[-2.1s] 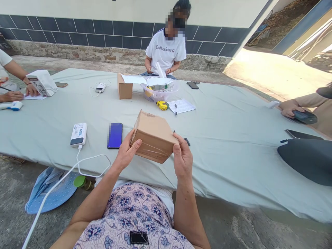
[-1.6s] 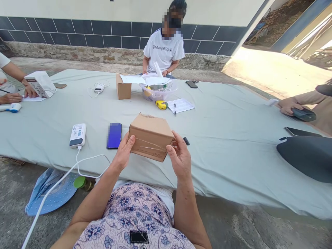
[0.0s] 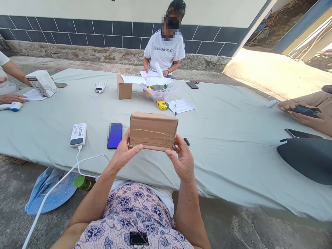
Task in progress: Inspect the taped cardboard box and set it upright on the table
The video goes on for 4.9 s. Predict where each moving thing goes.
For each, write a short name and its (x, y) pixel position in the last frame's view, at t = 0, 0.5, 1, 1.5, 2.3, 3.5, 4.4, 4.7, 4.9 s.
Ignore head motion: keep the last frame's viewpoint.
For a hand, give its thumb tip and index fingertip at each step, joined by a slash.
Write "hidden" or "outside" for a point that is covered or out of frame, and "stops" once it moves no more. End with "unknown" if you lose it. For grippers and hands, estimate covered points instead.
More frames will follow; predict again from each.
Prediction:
taped brown cardboard box: (153, 131) (150, 130) (152, 127) (153, 132) (149, 125) (146, 137) (146, 138) (147, 138) (152, 139)
left hand: (144, 143)/(137, 126) (146, 146)/(133, 127) (145, 143)/(135, 126) (136, 135)/(136, 127) (141, 142)/(134, 124) (137, 141)/(142, 130) (149, 150)/(147, 141) (149, 150)/(149, 143) (142, 143)/(140, 134)
right hand: (166, 149)/(172, 132) (156, 149)/(168, 133) (161, 146)/(169, 135) (163, 146)/(170, 133) (157, 144)/(174, 131) (146, 161)/(143, 161) (157, 150)/(158, 134) (159, 148)/(158, 135) (167, 144)/(168, 131)

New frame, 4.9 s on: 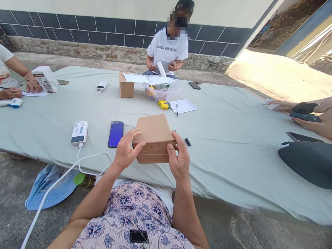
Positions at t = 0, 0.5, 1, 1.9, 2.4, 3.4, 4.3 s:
left hand: (144, 142)/(142, 133) (143, 139)/(141, 129) (150, 144)/(144, 135) (133, 131)/(136, 125) (137, 135)/(140, 129) (140, 135)/(143, 127) (135, 139)/(137, 124)
right hand: (169, 143)/(170, 131) (172, 142)/(173, 132) (155, 144)/(169, 140) (168, 142)/(166, 136) (179, 142)/(177, 134) (180, 141)/(177, 134) (172, 149)/(173, 131)

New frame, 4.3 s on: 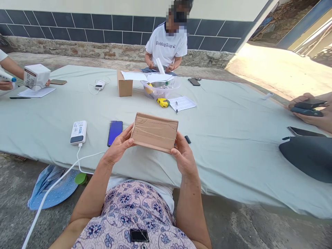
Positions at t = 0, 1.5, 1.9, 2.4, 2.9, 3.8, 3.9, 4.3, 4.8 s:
taped brown cardboard box: (155, 133) (156, 133) (157, 129) (155, 123) (155, 122) (155, 121) (155, 121) (152, 113) (153, 111)
left hand: (134, 138)/(135, 123) (151, 145)/(136, 125) (152, 139)/(139, 121) (151, 120)/(141, 113) (148, 118)/(140, 111) (143, 134)/(140, 125) (143, 135)/(141, 127) (139, 126)/(139, 122) (139, 124)/(138, 117)
right hand: (171, 147)/(172, 129) (159, 144)/(174, 129) (162, 137)/(176, 124) (165, 121)/(169, 112) (165, 122)/(168, 113) (153, 139)/(160, 128) (153, 139)/(160, 128) (161, 129)/(163, 122) (152, 131)/(159, 119)

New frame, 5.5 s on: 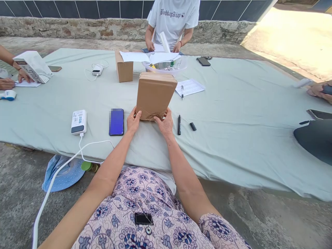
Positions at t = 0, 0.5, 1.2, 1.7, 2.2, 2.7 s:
left hand: (141, 111)/(139, 105) (138, 109)/(136, 105) (137, 111)/(138, 108) (139, 112)/(139, 108) (135, 118)/(134, 111) (121, 125)/(111, 118)
right hand: (155, 118)/(163, 107) (154, 116)/(163, 106) (154, 117)/(163, 106) (153, 118)/(163, 107) (160, 122)/(166, 109) (163, 134)/(166, 125)

